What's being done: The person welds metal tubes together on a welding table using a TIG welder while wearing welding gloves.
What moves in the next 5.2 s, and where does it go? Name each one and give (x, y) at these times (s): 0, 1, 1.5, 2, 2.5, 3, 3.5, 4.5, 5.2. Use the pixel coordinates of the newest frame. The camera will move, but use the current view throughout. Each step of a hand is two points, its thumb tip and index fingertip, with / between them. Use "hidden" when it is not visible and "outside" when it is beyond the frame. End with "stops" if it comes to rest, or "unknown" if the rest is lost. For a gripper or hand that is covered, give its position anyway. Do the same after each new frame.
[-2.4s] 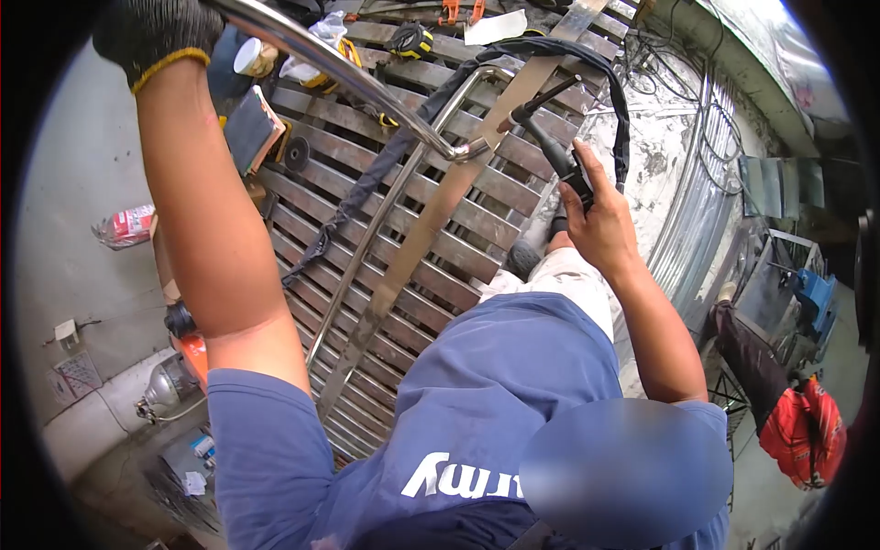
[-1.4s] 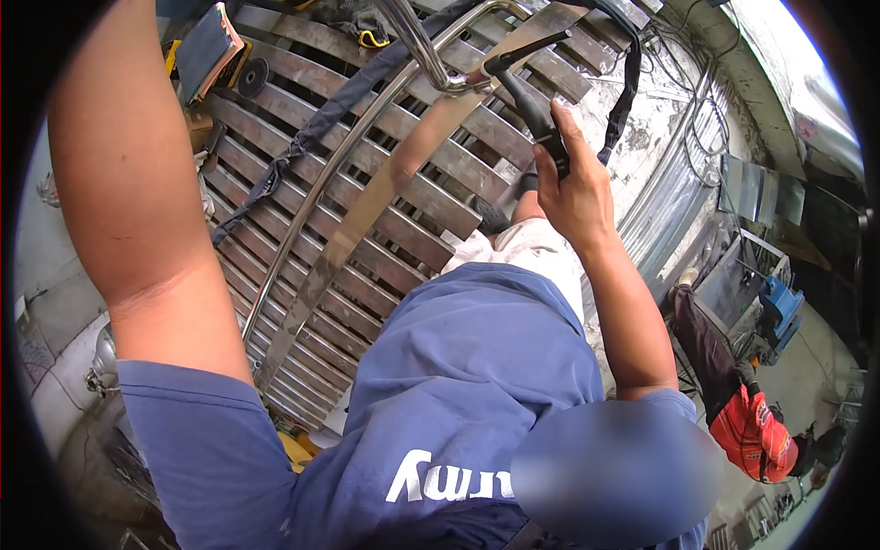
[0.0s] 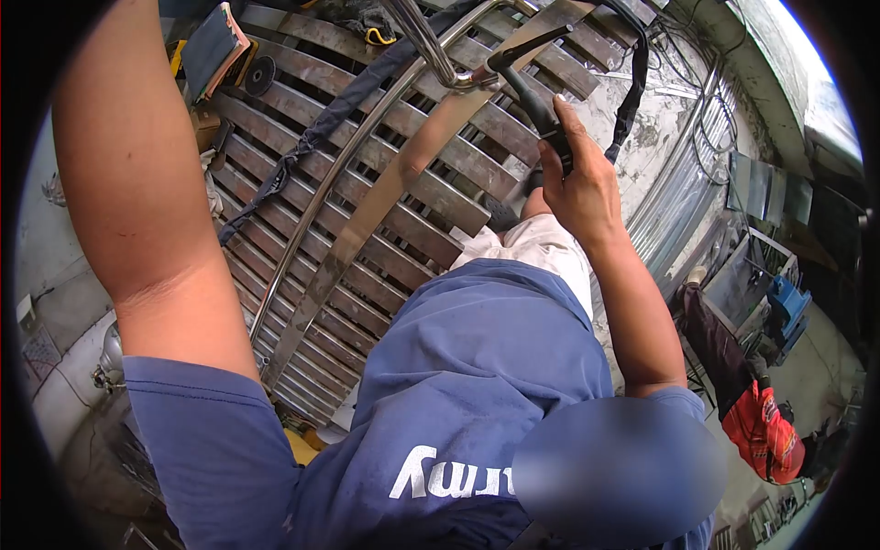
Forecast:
black TIG welding torch: (536, 107) (534, 110) (535, 110) (533, 113) (532, 115) (533, 118) (583, 121) hidden hidden
stainless steel tube with elbow end: (415, 27) (418, 30) (419, 31) (415, 30) (414, 31) (417, 32) (413, 32) (112, 197) (148, 349)
right hand: (546, 148)/(560, 94) (543, 152)/(559, 101) (545, 154)/(558, 105) (542, 157)/(556, 105) (544, 161)/(555, 113) (538, 161)/(557, 111) (575, 158)/(631, 125) unknown

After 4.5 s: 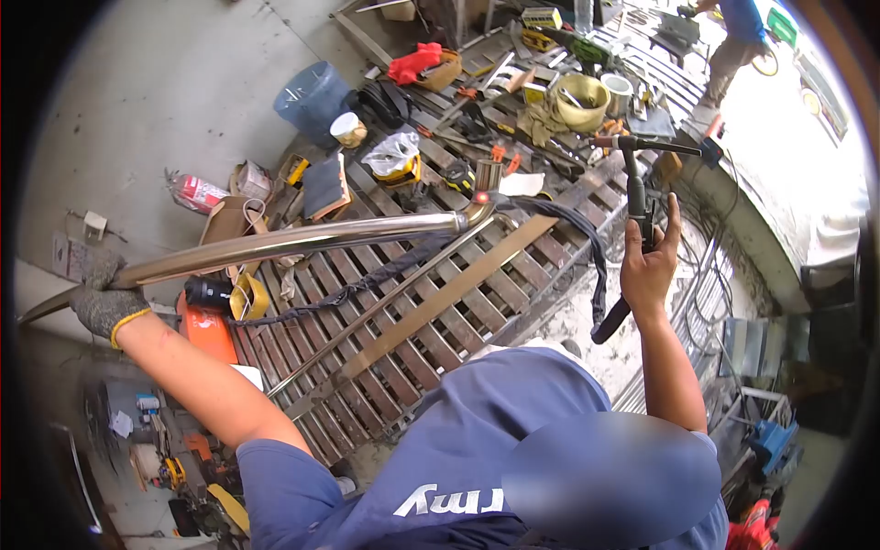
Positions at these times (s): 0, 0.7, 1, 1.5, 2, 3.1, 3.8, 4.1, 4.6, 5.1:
black TIG welding torch: (637, 192) (644, 157) (641, 156) (640, 155) (600, 204) (540, 235) stops
stainless steel tube with elbow end: (261, 249) (235, 332) (244, 343) (290, 360) (406, 348) (438, 361) stops
left hand: (77, 274)/(90, 280) (79, 417)/(89, 420) (87, 447)/(93, 450) (127, 430)/(140, 433) (298, 395)/(312, 400) (319, 407)/(323, 398) (310, 416)/(309, 405) (312, 418)/(309, 407) (308, 409)/(309, 399) (310, 411)/(311, 399)
right hand: (633, 223)/(674, 195) (648, 194)/(677, 159) (646, 194)/(675, 156) (646, 194)/(670, 155) (612, 230)/(619, 191) (560, 251)/(548, 220) (559, 255)/(548, 223) stops

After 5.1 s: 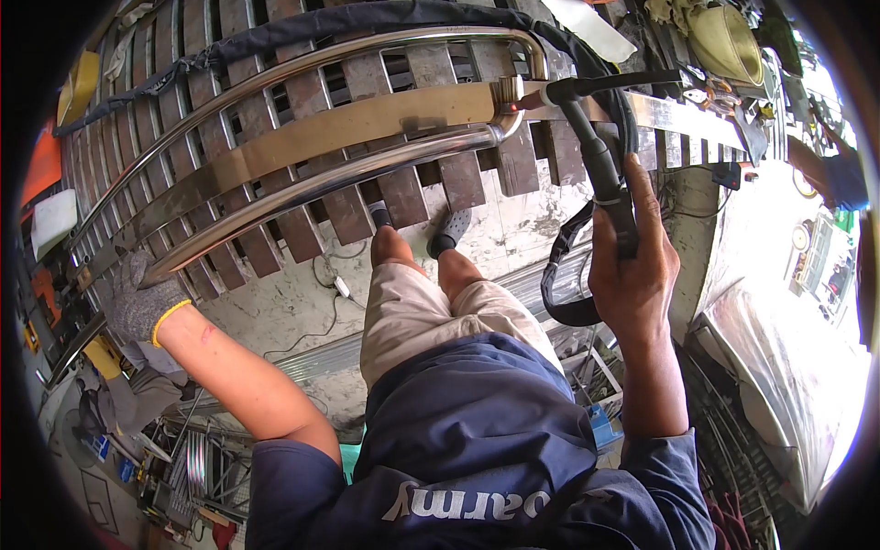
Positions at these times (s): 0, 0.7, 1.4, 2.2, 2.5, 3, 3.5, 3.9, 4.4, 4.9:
black TIG welding torch: (595, 155) (632, 155) (830, 235) (842, 363) (841, 386) (791, 348) (798, 348) (792, 302) (797, 263) (797, 280)
stainless steel tube with elbow end: (289, 197) (286, 199) (188, 275) (233, 198) (235, 183) (217, 244) (205, 311) (129, 493) hidden hidden
left hand: (110, 286)/(112, 260) (107, 286)/(110, 258) (126, 287)/(146, 267) (205, 174)/(202, 175) (190, 186)/(187, 190) (336, 209)/(318, 175) (324, 250)/(302, 225) (155, 503)/(103, 487) unknown
right hand: (604, 216)/(629, 156) (633, 210)/(685, 156) (810, 287)/(842, 266) unknown

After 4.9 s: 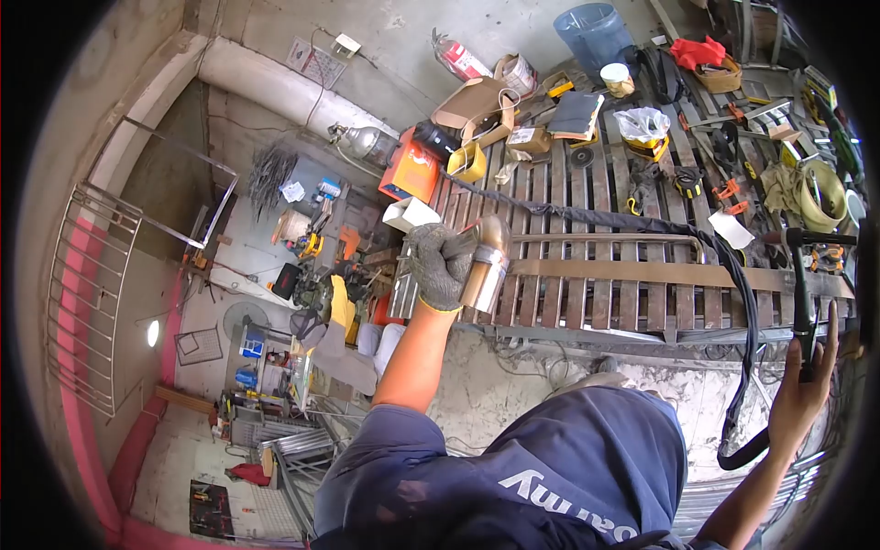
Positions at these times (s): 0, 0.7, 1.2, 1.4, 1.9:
black TIG welding torch: (804, 302) (642, 300) (638, 299) (641, 299) (642, 308)
left hand: (467, 239)/(453, 236) (470, 254)/(455, 252) (477, 254)/(457, 250) stops
right hand: (800, 346)/(826, 313) (667, 381)/(693, 299) (664, 380)/(686, 296) (663, 381)/(696, 292) (662, 389)/(685, 315)

